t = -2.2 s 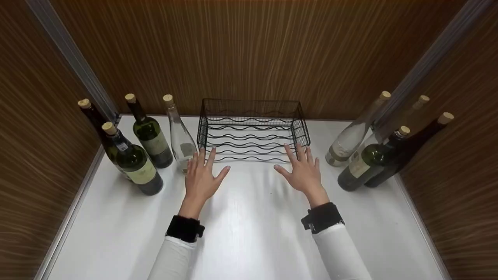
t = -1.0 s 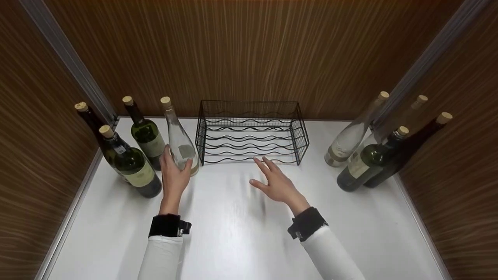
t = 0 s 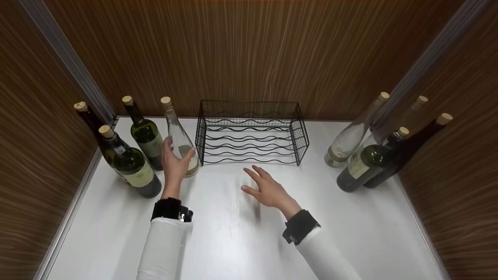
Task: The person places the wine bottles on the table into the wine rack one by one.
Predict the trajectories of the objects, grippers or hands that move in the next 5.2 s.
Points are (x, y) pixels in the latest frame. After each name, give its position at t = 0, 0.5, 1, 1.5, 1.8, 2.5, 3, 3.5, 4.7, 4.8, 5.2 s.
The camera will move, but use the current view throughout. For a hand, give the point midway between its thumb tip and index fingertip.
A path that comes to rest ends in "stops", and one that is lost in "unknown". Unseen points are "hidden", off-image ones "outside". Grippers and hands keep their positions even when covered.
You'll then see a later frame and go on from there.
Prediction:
clear glass wine bottle with cork: (180, 143) (180, 146) (188, 152) (206, 157) (212, 162) (216, 173) (218, 178) (222, 183) (236, 188) (240, 186) (253, 182)
left hand: (186, 140) (188, 143) (195, 150) (209, 157) (216, 160) (225, 169) (228, 176) (232, 180) (246, 187) (246, 186) (244, 180)

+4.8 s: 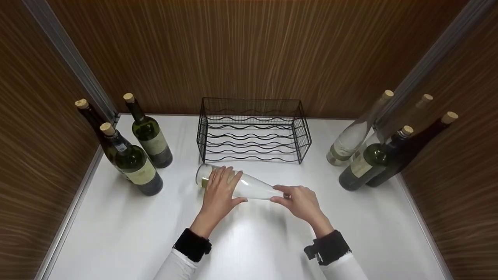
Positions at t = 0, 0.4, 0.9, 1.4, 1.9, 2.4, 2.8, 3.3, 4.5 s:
clear glass wine bottle with cork: (241, 184) (255, 180) (267, 176) (276, 173) (284, 172) (295, 168) (294, 165) (292, 158) (288, 145)
left hand: (248, 184) (245, 178) (247, 182) (249, 184) (253, 184) (259, 189) (262, 187) (263, 188) (265, 191)
right hand: (276, 192) (289, 191) (300, 191) (310, 191) (317, 189) (325, 190) (321, 189) (314, 186) (300, 172)

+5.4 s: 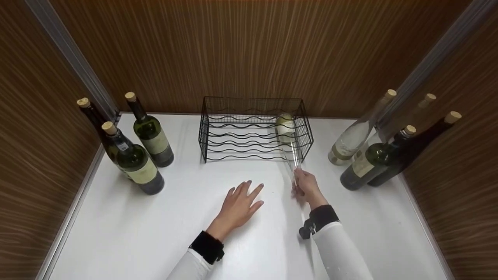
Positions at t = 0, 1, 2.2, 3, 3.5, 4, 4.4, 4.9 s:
left hand: (267, 191) (284, 187) unknown
right hand: (300, 168) (297, 175) (297, 177) (299, 178) (298, 176) (298, 166) (286, 167) (268, 173)

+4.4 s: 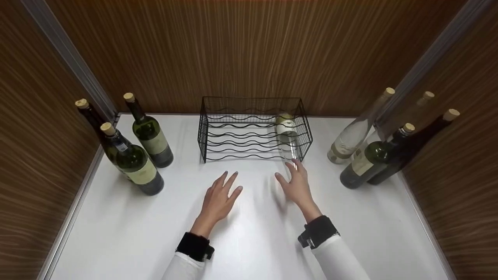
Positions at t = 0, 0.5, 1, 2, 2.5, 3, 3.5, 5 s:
green wine bottle with cream and blue label: (135, 164) (135, 164) (135, 164) (136, 164) (136, 164) (136, 165) (139, 165) (193, 169)
left hand: (243, 178) (219, 174) (189, 172) (143, 170) (145, 166) (146, 166) (148, 167) (190, 169)
right hand: (286, 166) (268, 172) (252, 179) (237, 184) (229, 185) (230, 186) (234, 184) (244, 171)

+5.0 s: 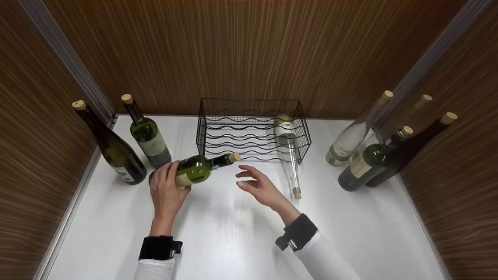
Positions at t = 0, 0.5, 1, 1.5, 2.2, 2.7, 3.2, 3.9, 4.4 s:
green wine bottle with cream and blue label: (191, 171) (196, 178) (206, 186) (214, 188) (221, 188) (229, 188) (241, 187) (248, 184) (258, 178)
left hand: (188, 171) (193, 176) (205, 182) (214, 184) (220, 185) (226, 187) (229, 185) (234, 186) (236, 186)
right hand: (243, 173) (246, 175) (245, 191) (248, 195) (253, 197) (260, 197) (271, 201) (280, 206) (285, 204)

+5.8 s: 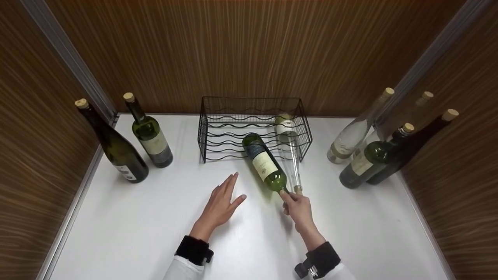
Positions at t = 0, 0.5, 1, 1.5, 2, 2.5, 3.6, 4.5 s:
green wine bottle with cream and blue label: (266, 166) (268, 162) (266, 158) (268, 156) (267, 152) (266, 147) (265, 143) (265, 143)
right hand: (285, 193) (281, 188) (278, 185) (278, 183) (273, 179) (271, 172) stops

